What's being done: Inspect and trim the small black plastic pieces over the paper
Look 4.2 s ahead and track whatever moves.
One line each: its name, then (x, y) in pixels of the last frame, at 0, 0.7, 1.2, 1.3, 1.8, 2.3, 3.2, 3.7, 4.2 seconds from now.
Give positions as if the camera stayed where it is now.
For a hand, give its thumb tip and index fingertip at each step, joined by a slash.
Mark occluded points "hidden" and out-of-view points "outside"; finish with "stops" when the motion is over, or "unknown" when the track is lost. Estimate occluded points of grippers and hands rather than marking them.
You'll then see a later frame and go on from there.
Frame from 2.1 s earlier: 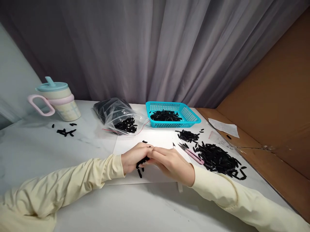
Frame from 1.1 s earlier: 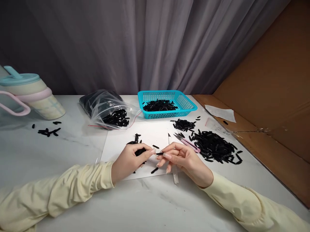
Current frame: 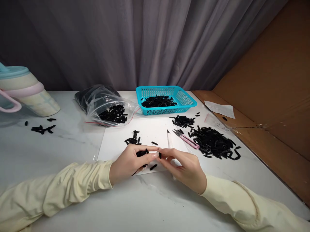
handful of small black plastic pieces: (142, 153) (144, 157) (143, 155) (142, 154) (141, 153) (141, 154) (141, 155) (140, 154) (138, 147)
small black plastic piece: (159, 155) (163, 158) (161, 154) (161, 154) (160, 153) (160, 153) (157, 150) (158, 148) hidden
left hand: (158, 154)/(161, 151) (161, 159)/(164, 159) (157, 155)/(160, 156) (157, 155)/(159, 155) (156, 151)/(159, 157) (156, 153)/(159, 151) (153, 153)/(158, 147) (154, 151)/(158, 148) (153, 142)/(153, 150)
right hand: (161, 159)/(159, 156) (163, 157)/(165, 160) (163, 156)/(162, 155) (164, 156)/(161, 155) (165, 154)/(161, 155) (163, 155)/(163, 157) (163, 152)/(160, 152) (164, 147)/(164, 149) (163, 112)/(157, 113)

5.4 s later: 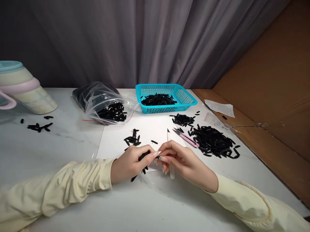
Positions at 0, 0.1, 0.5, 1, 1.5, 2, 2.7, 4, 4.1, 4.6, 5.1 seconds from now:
handful of small black plastic pieces: (144, 157) (143, 155) (142, 154) (142, 154) (142, 154) (142, 154) (141, 155) (141, 148) (137, 144) (130, 145) (134, 139)
left hand: (156, 153)/(153, 163) (155, 152)/(151, 162) (154, 149)/(151, 159) (154, 148)/(152, 158) (154, 149)/(154, 158) (155, 153)/(158, 155) (154, 154)/(159, 154) (153, 144)/(158, 145) (148, 135)/(154, 136) (139, 124)/(136, 140) (139, 123)/(137, 140)
right hand: (161, 154)/(160, 155) (161, 154)/(159, 155) (161, 153)/(159, 158) (165, 153)/(159, 156) (169, 151)/(162, 154) (170, 152)/(161, 154) (172, 153)/(162, 155) (184, 132)/(188, 140) (159, 156)/(161, 158) (143, 170)/(141, 171) (137, 141)/(138, 142)

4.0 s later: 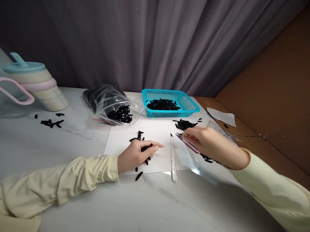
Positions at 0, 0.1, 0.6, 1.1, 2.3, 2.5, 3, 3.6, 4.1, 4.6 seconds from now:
handful of small black plastic pieces: (146, 150) (143, 145) (137, 145) (140, 140) (141, 147) (139, 144) (139, 143) (145, 149) stops
left hand: (158, 146)/(162, 147) (154, 137)/(158, 139) (146, 126)/(142, 141) (146, 126)/(143, 141) (153, 141)/(144, 155) (151, 135)/(142, 153) (145, 131)/(141, 145) (156, 148)/(155, 155) (157, 150)/(159, 154) (157, 149)/(156, 155)
right hand: (187, 137)/(191, 145) (163, 158)/(164, 160) (147, 170)/(145, 172) (143, 142)/(144, 143) (165, 150)/(160, 150) (164, 149)/(163, 149) (165, 153)/(157, 142) (163, 154)/(159, 150) (162, 156)/(163, 148) (161, 156)/(166, 155)

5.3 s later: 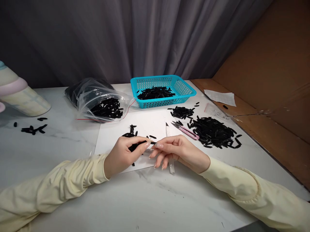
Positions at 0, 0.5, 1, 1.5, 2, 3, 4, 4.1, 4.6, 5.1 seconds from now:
small black plastic piece: hidden hidden hidden hidden hidden hidden (151, 137) (151, 137) (158, 138) (155, 143)
left hand: (147, 144)/(151, 146) (147, 146)/(154, 144) (148, 146)/(156, 142) (147, 148)/(156, 142) (147, 147)/(156, 142) (144, 141)/(150, 124) (146, 146)/(156, 132) (146, 147)/(156, 132) (148, 143)/(154, 142) (149, 144)/(154, 144)
right hand: (156, 144)/(153, 152) (158, 143)/(153, 150) (157, 146)/(153, 147) (157, 146)/(153, 147) (158, 148)/(152, 144) (153, 137)/(148, 143) (154, 133)/(155, 129) (153, 131)/(155, 130) (158, 141)/(155, 137) (156, 146)/(152, 142)

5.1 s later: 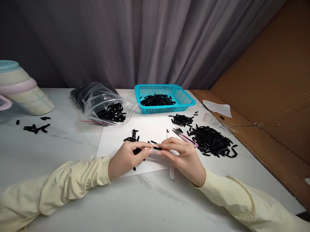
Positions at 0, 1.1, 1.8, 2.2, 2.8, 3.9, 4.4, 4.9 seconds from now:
left hand: (151, 149)/(156, 150) (152, 147)/(153, 153) (150, 148)/(153, 149) (152, 147)/(153, 150) (151, 142)/(151, 149) (152, 143)/(153, 147) stops
right hand: (158, 151)/(154, 147) (160, 150)/(156, 150) (161, 151)/(155, 151) (162, 149)/(157, 150) (163, 148)/(157, 152) (159, 145)/(154, 154) (160, 145)/(155, 151) (160, 148)/(156, 158)

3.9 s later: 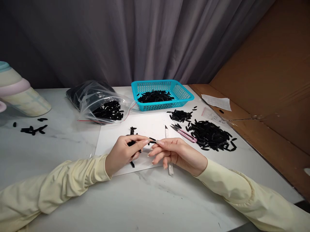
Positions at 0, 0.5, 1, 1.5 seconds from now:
left hand: (150, 140)/(151, 144) (150, 140)/(152, 146) (150, 141)/(150, 149) (151, 142)/(148, 149)

